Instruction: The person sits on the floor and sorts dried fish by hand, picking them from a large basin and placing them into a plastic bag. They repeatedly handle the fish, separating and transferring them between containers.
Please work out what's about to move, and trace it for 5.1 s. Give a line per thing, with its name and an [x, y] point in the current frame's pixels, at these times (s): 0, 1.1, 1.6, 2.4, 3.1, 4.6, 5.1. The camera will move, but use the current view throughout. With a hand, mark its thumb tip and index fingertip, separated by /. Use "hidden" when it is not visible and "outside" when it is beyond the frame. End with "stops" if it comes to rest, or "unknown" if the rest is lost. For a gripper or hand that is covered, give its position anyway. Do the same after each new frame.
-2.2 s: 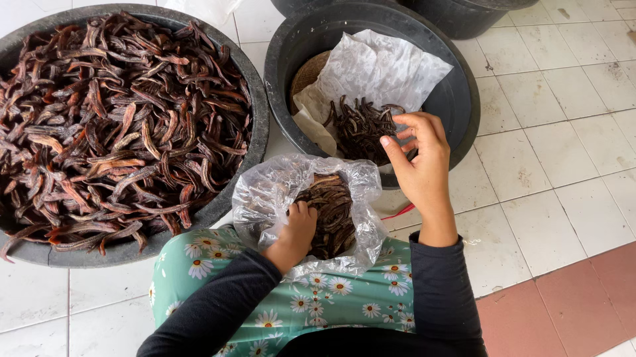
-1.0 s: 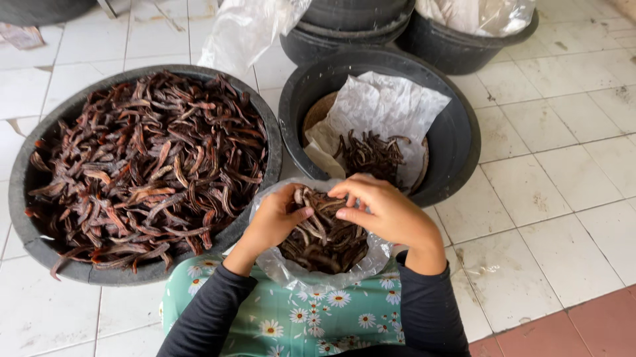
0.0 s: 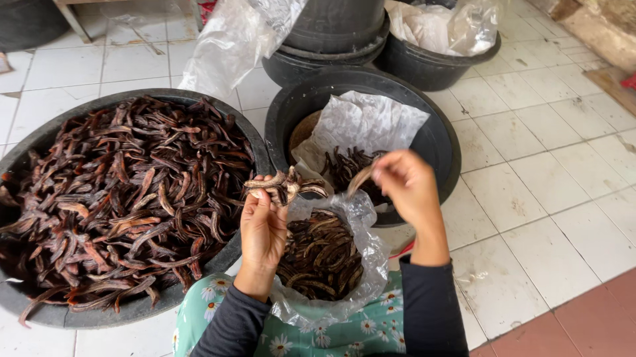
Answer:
bunch of dried fish: [285, 186] [313, 202] [304, 198] [327, 190] [324, 163] [329, 187] [345, 204]
left hand: [259, 192]/[265, 178] [294, 197]/[297, 181] [284, 195]/[288, 179] [322, 188]/[316, 168] [304, 154]/[302, 146] [331, 183]/[329, 164] [351, 207]/[349, 186]
right hand: [373, 172]/[375, 161] [380, 171]/[379, 161] [334, 221]/[330, 203] [351, 199]/[350, 174] [354, 185]/[356, 165] [388, 167]/[393, 141] [356, 190]/[356, 183]

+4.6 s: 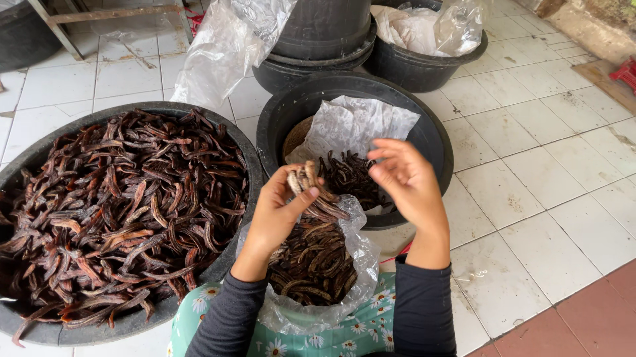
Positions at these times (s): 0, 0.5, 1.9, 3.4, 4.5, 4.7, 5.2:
bunch of dried fish: [314, 193] [331, 210] [310, 188] [307, 193] hidden hidden hidden
left hand: [315, 189]/[312, 171] [337, 212]/[335, 191] [310, 186]/[308, 162] [307, 187]/[302, 161] [313, 259]/[305, 242] [308, 251]/[305, 241] [310, 255]/[316, 248]
right hand: [372, 170]/[375, 143] [341, 195]/[341, 187] [336, 208]/[329, 183] [348, 173]/[353, 147] [373, 168]/[384, 136] [371, 170]/[381, 137] [368, 172]/[374, 142]

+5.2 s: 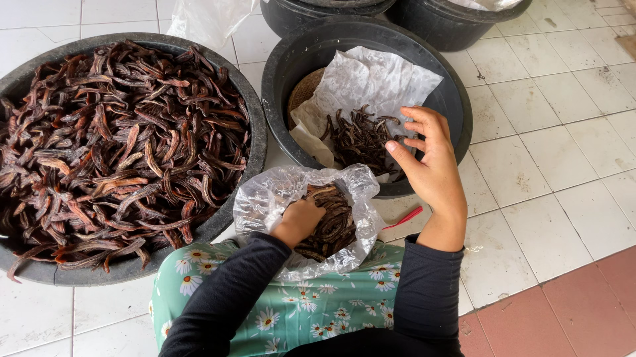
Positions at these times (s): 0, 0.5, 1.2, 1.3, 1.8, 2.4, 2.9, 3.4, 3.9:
bunch of dried fish: hidden [333, 203] [278, 144] [293, 151] [294, 161] [287, 182] [328, 216] [291, 170] [306, 158]
dried fish strip: hidden hidden hidden hidden hidden [350, 212] [369, 172] [394, 158] hidden
left hand: [308, 219]/[315, 213] [328, 213]/[346, 201] [276, 139]/[276, 112] [291, 148]/[292, 120] [286, 146]/[293, 132] [292, 151]/[296, 137] [334, 196]/[350, 182] [293, 148]/[303, 136] [303, 140]/[308, 123]
right hand: [389, 145]/[403, 110] [380, 175]/[381, 140] [324, 231]/[313, 221] [317, 232]/[307, 212] [303, 234]/[310, 230] [356, 222]/[358, 213] [359, 200]/[358, 190] [396, 174]/[401, 167] [346, 186]/[350, 150]

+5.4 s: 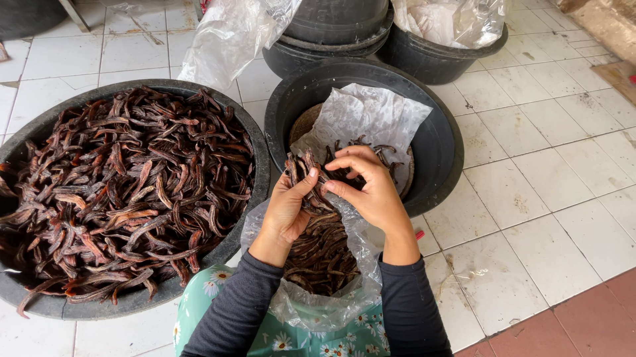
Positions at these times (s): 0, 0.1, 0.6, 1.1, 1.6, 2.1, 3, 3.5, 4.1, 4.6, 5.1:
left hand: [312, 169]/[312, 164] [313, 170]/[313, 164] [309, 168]/[310, 164] [297, 163]/[313, 158] [293, 163]/[311, 155] [300, 166]/[320, 159] [315, 176]/[327, 159] [312, 169]/[339, 163] [296, 164]/[321, 155] [300, 166]/[322, 153] [320, 177]/[317, 149]
right hand: [329, 185]/[330, 169] [327, 182]/[329, 175] [345, 184]/[342, 172] [380, 151]/[389, 133] [329, 204]/[330, 190] [369, 157]/[387, 131] [366, 163]/[376, 133] [349, 182]/[350, 174] [312, 218]/[314, 189] [361, 177]/[357, 167] [322, 202]/[321, 186]

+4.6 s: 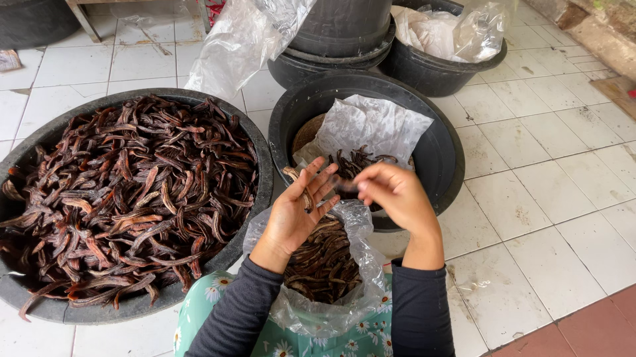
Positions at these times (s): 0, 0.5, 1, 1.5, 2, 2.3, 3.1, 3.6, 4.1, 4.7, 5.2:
bunch of dried fish: hidden hidden hidden hidden hidden hidden [294, 217] [325, 247] [304, 206] [303, 201] [296, 170]
dried fish strip: hidden hidden hidden hidden hidden hidden hidden hidden [327, 255] [370, 154] [358, 182]
left hand: [302, 170]/[324, 158] [321, 181]/[319, 154] [316, 247]/[325, 233] [293, 233]/[295, 222] [294, 230]/[296, 215] [294, 234]/[297, 226] [289, 210]/[285, 200] [334, 247]/[339, 233] [293, 199]/[289, 188] [284, 189]/[281, 179] [271, 169]/[270, 160]
right hand: [361, 182]/[358, 171] [324, 205]/[323, 190] [397, 157]/[413, 135] [384, 166]/[392, 145] [382, 167]/[390, 148] [381, 175]/[385, 154] [341, 246]/[336, 234] [307, 248]/[301, 238] [331, 262]/[326, 256] [376, 150]/[375, 147] [357, 179]/[357, 178]

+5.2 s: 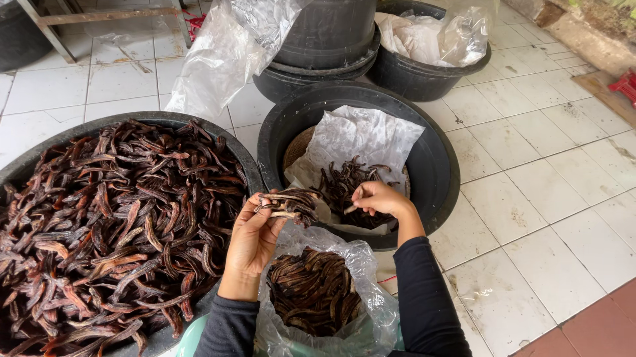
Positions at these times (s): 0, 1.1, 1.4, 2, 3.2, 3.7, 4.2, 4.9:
bunch of dried fish: [291, 204] [319, 222] [309, 231] [302, 232] [286, 222] [299, 213] [313, 215] [322, 220]
dried fish strip: hidden [335, 203] [331, 185] hidden hidden hidden hidden hidden
left hand: [265, 205]/[264, 195] [298, 212]/[299, 202] [292, 214]/[296, 203] [293, 219]/[297, 206] [267, 209]/[275, 197] [284, 203]/[289, 191] [303, 208]/[302, 193] [310, 206]/[307, 199]
right hand: [354, 202]/[354, 201] [354, 200]/[346, 195] [356, 193]/[350, 188] [339, 207]/[337, 204] [295, 221]/[294, 214] [333, 159]/[339, 137] [335, 201]/[331, 196] [339, 179]/[336, 176]

